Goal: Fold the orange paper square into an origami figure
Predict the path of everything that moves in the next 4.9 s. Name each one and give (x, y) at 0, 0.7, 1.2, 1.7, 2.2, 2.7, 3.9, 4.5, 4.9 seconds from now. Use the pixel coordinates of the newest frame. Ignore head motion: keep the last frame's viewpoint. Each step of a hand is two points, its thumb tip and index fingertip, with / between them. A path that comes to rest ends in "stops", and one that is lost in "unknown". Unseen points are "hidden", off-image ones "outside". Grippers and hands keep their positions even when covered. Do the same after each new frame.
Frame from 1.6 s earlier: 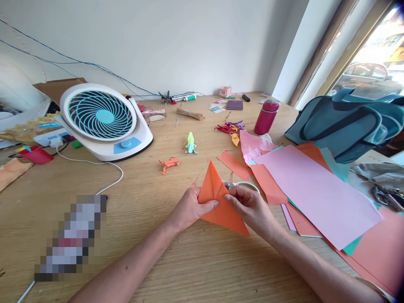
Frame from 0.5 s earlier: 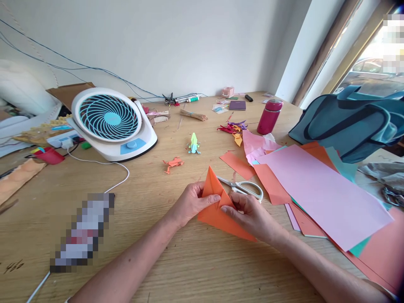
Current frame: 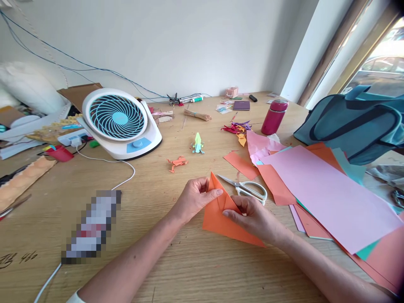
left hand: (224, 190)/(213, 195) (218, 185)/(207, 193) (211, 177)/(207, 187) (225, 201)/(221, 201) (216, 185)/(209, 190) (228, 200)/(225, 197) (225, 196)/(224, 198) (225, 195)/(224, 198) (221, 189)/(217, 195)

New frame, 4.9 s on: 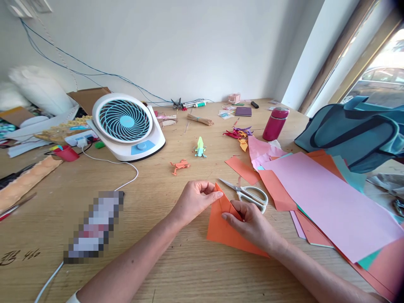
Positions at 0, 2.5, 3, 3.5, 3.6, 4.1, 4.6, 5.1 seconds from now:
folded orange paper: (224, 222) (231, 219) (233, 216) (232, 195) (233, 187) (231, 191) (234, 210) (221, 206)
right hand: (224, 214)/(238, 222) (231, 199)/(231, 204) (236, 195)/(238, 204) (249, 189)/(248, 194) (252, 187)/(247, 190) (248, 188)/(245, 188) (238, 196)/(236, 197) (230, 207)/(223, 205)

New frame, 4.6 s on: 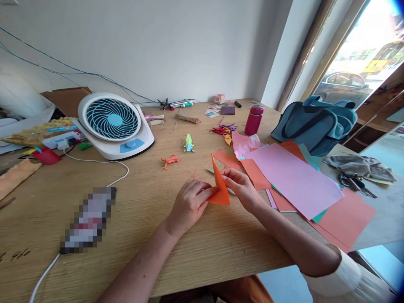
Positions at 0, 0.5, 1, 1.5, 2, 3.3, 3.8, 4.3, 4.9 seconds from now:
folded orange paper: (218, 189) (208, 188) (207, 185) (212, 191) (217, 193) (217, 203) (219, 206) stops
left hand: (208, 194)/(219, 191) (203, 193)/(209, 192) (196, 189)/(204, 187) (201, 192)/(211, 189) (204, 194)/(212, 193) (216, 216)/(221, 202) (218, 224)/(220, 206) (218, 224)/(220, 207) (215, 221)/(217, 206)
right hand: (221, 176)/(219, 178) (215, 187)/(209, 186) (210, 192)/(209, 190) (215, 183)/(214, 182) (218, 182)/(215, 176) (239, 182)/(234, 180) (239, 176)/(239, 181) (239, 179)/(236, 174) (239, 176)/(241, 181)

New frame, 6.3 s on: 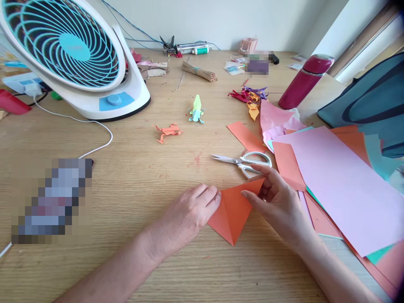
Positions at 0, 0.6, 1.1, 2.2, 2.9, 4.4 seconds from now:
left hand: (207, 204)/(221, 196) (209, 205)/(220, 199) (209, 205)/(220, 199) (208, 204)/(219, 198) (209, 204)/(221, 195) (219, 212)/(223, 195)
right hand: (246, 190)/(249, 168) (247, 191)/(239, 184) (237, 197)/(239, 191) (240, 199)/(232, 199) (239, 200)/(232, 195) (253, 223)/(234, 214)

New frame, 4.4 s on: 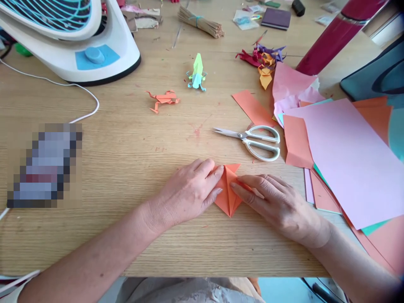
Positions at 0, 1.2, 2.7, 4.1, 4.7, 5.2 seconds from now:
left hand: (218, 187)/(223, 170) (225, 193)/(233, 177) (214, 184)/(231, 172) (225, 188)/(231, 171) stops
right hand: (254, 197)/(234, 189) (251, 199)/(232, 194) (253, 200)/(235, 194) (254, 200)/(232, 192) (252, 201)/(230, 191) (250, 211)/(232, 205)

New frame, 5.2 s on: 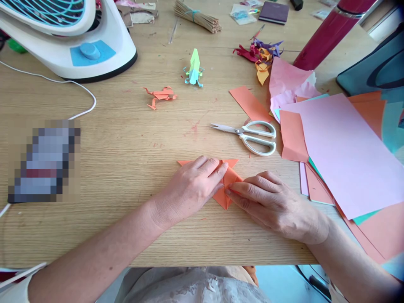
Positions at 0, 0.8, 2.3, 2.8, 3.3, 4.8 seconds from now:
left hand: (222, 180)/(228, 165) (222, 182)/(227, 165) (214, 212)/(230, 202) (213, 213)/(231, 203) (211, 217)/(230, 208) (217, 200)/(235, 186)

